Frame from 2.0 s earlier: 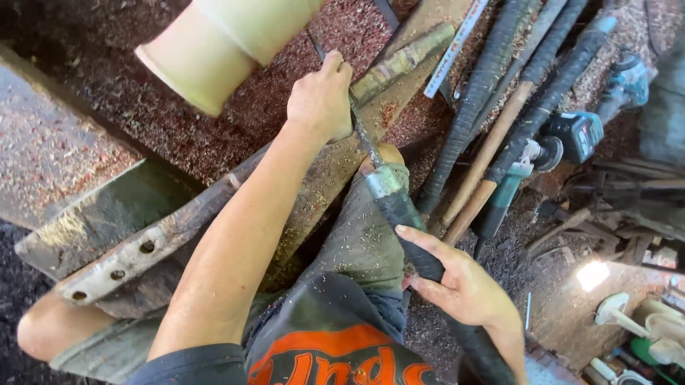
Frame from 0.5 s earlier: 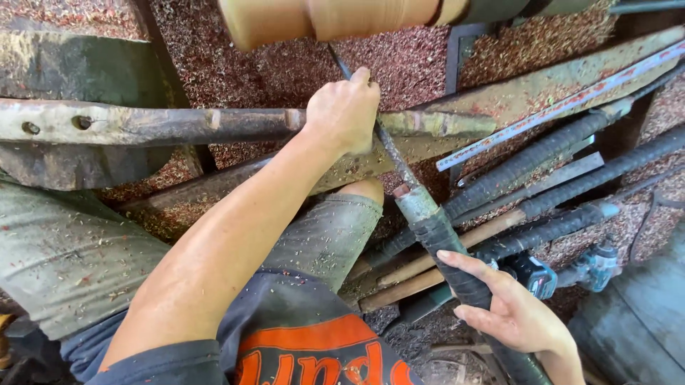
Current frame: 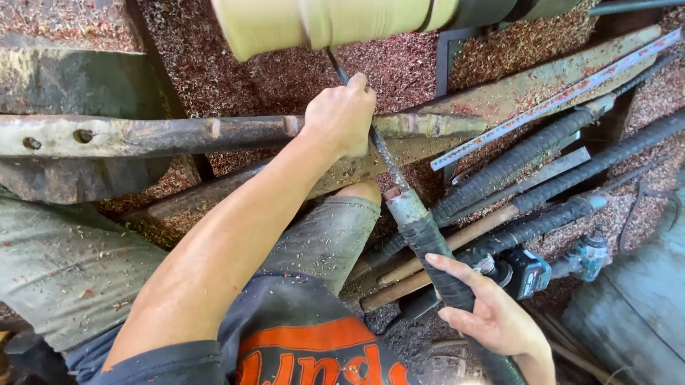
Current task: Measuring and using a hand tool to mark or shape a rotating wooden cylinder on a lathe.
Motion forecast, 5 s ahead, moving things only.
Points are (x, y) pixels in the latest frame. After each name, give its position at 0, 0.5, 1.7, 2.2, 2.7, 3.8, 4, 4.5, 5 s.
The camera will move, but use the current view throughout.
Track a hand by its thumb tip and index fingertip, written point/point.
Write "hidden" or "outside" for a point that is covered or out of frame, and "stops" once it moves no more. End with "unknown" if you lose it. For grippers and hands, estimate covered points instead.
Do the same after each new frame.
long turning chisel with black wrapped handle: (415, 221) (384, 242) (395, 236) (423, 218) (432, 211) (435, 212) (433, 213) (400, 236) (363, 233)
left hand: (351, 138)/(358, 109) (348, 150)/(366, 115) (357, 130)/(371, 100) (359, 128)/(366, 93) (358, 137)/(364, 96) (363, 140)/(368, 95) (363, 139)/(369, 95) (368, 139)/(380, 115) (355, 143)/(375, 114)
right hand: (446, 317)/(434, 260) (385, 346)/(389, 286) (404, 340)/(420, 253) (456, 319)/(454, 233) (476, 306)/(465, 224) (476, 303)/(468, 224) (471, 305)/(466, 226) (406, 334)/(416, 255) (344, 324)/(366, 260)

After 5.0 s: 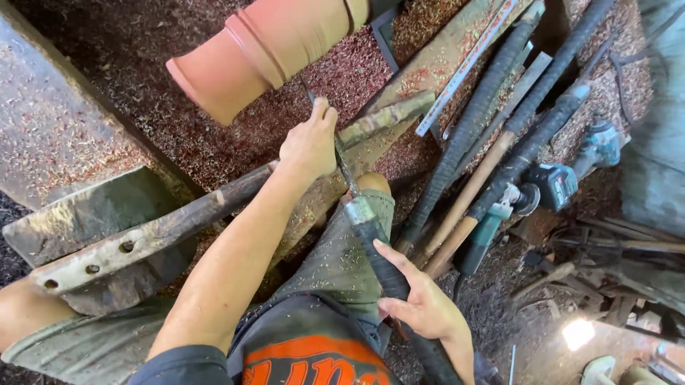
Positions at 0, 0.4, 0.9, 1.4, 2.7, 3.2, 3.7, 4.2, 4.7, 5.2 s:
long turning chisel with black wrapped handle: (366, 225) (376, 221) (380, 220) (363, 230) (376, 226) (352, 236) (371, 226) (387, 216) (370, 225) (373, 224)
right hand: (385, 307)/(379, 247) (407, 302)/(391, 245) (414, 302)/(397, 247) (382, 311)/(372, 259) (405, 310)/(389, 258) (364, 322)/(361, 269) (395, 313)/(384, 259) (426, 297)/(406, 248) (392, 310)/(381, 263) (396, 308)/(386, 262)

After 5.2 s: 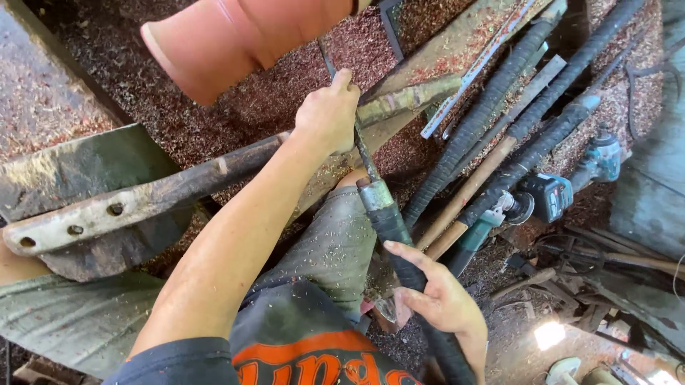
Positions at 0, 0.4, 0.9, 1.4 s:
long turning chisel with black wrapped handle: (382, 210) (407, 200) (391, 197) (425, 230)
left hand: (339, 127)/(347, 98) (342, 129)/(345, 103) (342, 130)/(347, 102) (251, 235)/(243, 168)
right hand: (400, 297)/(393, 249) (440, 281)/(420, 234) (418, 289)/(404, 249) (465, 325)/(461, 253)

